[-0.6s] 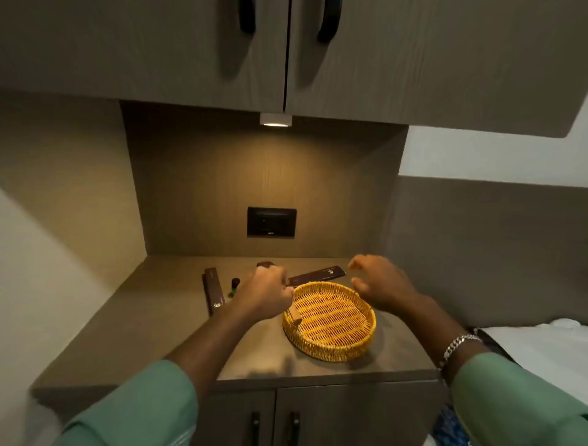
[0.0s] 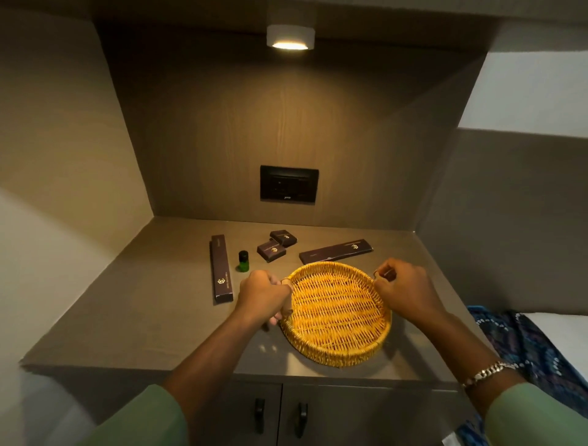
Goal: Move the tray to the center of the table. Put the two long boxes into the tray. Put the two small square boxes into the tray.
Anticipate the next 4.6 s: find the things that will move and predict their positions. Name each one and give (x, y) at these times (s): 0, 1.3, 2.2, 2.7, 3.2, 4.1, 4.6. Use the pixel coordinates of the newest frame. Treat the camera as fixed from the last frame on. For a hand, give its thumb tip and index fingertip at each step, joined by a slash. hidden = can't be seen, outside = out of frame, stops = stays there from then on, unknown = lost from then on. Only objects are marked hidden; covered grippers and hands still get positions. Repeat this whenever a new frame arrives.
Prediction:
round yellow wicker tray: (335, 313) (323, 324) stops
long brown box: (221, 269) (270, 229) (291, 301) stops
long brown box: (335, 251) (332, 207) (347, 291) hidden hidden (340, 277) (340, 277)
small square brown box: (271, 250) hidden hidden (272, 243) (268, 236) (320, 298) (319, 306)
small square brown box: (283, 238) (283, 238) (283, 238) (281, 234) (282, 229) (329, 331) (332, 339)
left hand: (287, 287)/(282, 290) (279, 213)/(249, 173) (300, 268)/(275, 240) (271, 246)/(269, 237) (271, 242)/(265, 235) (321, 310)/(319, 294) (268, 245)/(268, 230)
right hand: (375, 279)/(377, 280) (318, 217)/(331, 194) (324, 283)/(336, 260) (285, 243)/(280, 221) (286, 241)/(278, 223) (338, 342)/(327, 315) (354, 303)/(350, 289)

